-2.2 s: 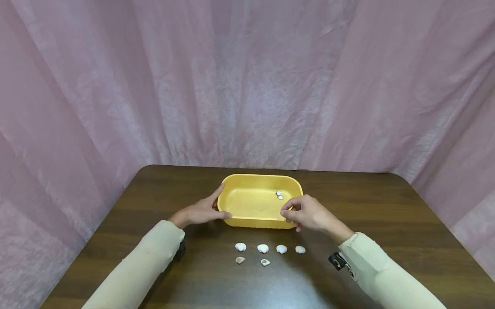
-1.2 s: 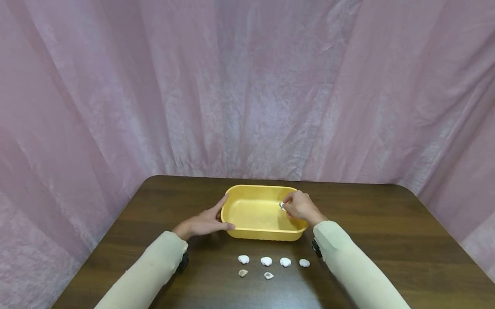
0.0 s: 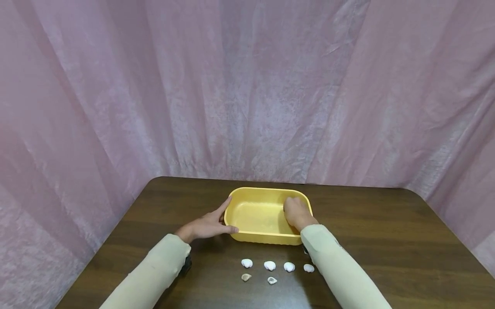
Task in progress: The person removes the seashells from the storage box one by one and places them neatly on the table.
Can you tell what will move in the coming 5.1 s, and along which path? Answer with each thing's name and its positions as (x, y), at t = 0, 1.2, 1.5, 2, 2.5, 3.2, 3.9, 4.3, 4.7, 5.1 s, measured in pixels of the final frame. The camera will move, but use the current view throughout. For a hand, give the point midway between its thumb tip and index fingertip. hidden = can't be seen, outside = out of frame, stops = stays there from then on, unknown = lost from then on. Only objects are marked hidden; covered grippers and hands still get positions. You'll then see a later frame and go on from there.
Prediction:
small tan spiral seashell: hidden hidden hidden hidden hidden hidden hidden hidden (294, 225) (298, 235)
right hand: (286, 212) (285, 224) (286, 221) (283, 219) (282, 220) (284, 223) (285, 220) (286, 221) (290, 226) (295, 237)

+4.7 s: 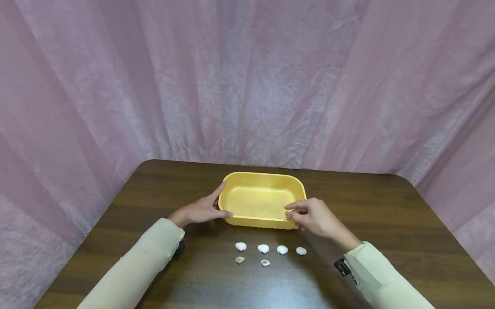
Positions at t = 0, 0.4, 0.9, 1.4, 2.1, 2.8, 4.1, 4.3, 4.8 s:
small tan spiral seashell: (288, 212) (293, 222) (292, 230) (293, 244) (286, 261) (284, 264) stops
right hand: (285, 213) (289, 223) (290, 231) (288, 244) (283, 263) (279, 264) (284, 209) (281, 207) (285, 216)

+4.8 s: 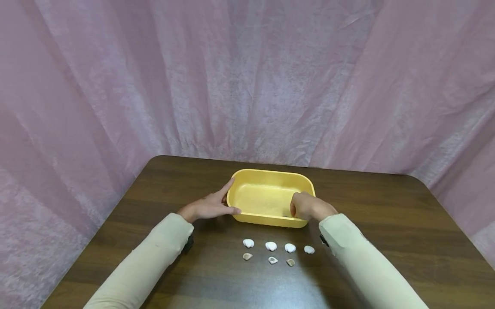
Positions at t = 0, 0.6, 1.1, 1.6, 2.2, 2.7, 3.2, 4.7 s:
small white seashell: hidden hidden hidden (281, 209) (291, 218) (308, 233) (313, 257) (321, 262)
right hand: (294, 215) (287, 216) (277, 215) (278, 208) (289, 218) (304, 235) (309, 259) (318, 264)

